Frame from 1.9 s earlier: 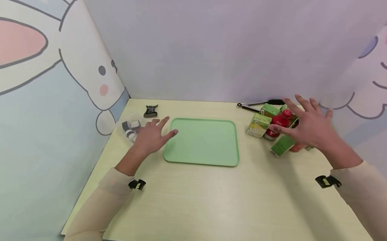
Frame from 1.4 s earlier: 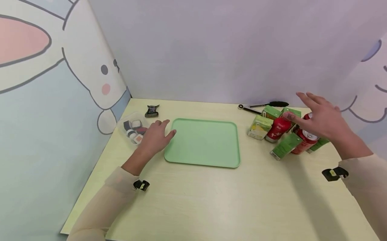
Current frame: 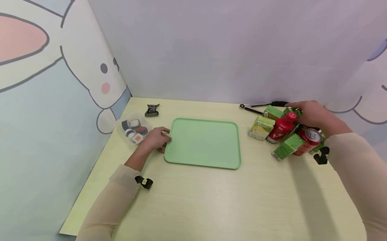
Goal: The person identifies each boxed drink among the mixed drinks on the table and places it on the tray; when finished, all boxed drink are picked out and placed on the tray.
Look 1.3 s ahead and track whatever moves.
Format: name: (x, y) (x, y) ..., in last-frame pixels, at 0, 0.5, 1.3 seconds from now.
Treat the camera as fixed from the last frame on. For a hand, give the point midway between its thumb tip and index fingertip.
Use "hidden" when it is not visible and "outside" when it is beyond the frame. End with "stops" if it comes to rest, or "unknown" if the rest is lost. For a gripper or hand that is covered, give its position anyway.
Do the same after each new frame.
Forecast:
right hand: (295, 113) (294, 112) (299, 102)

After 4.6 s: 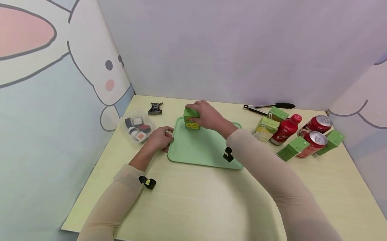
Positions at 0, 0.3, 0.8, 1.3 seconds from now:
right hand: (187, 115) (184, 116) (184, 115) (201, 108)

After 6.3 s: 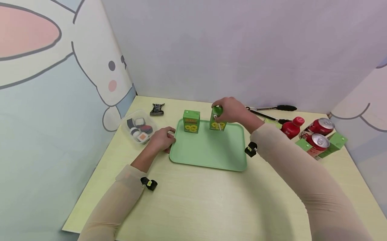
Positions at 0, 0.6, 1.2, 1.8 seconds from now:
green drink box with straw: (218, 119) (210, 124) stops
right hand: (215, 113) (205, 119) (205, 119) (210, 114)

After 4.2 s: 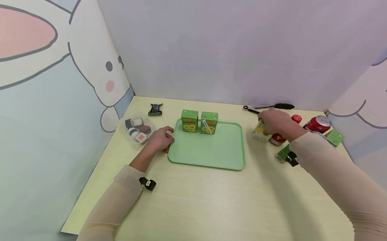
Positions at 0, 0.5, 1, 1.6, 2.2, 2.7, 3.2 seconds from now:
pale green lemon drink box: (262, 131) (258, 126) (249, 123) (236, 123) (229, 125) stops
right hand: (265, 128) (261, 123) (250, 121) (235, 121) (228, 123) (228, 123) (234, 115)

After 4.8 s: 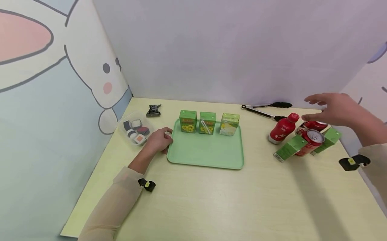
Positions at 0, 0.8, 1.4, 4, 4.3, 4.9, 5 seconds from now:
green drink box with straw: (328, 140) (328, 140) (328, 141) hidden (340, 121) (314, 114) (311, 114)
right hand: (310, 110) (333, 140) (332, 144) unknown

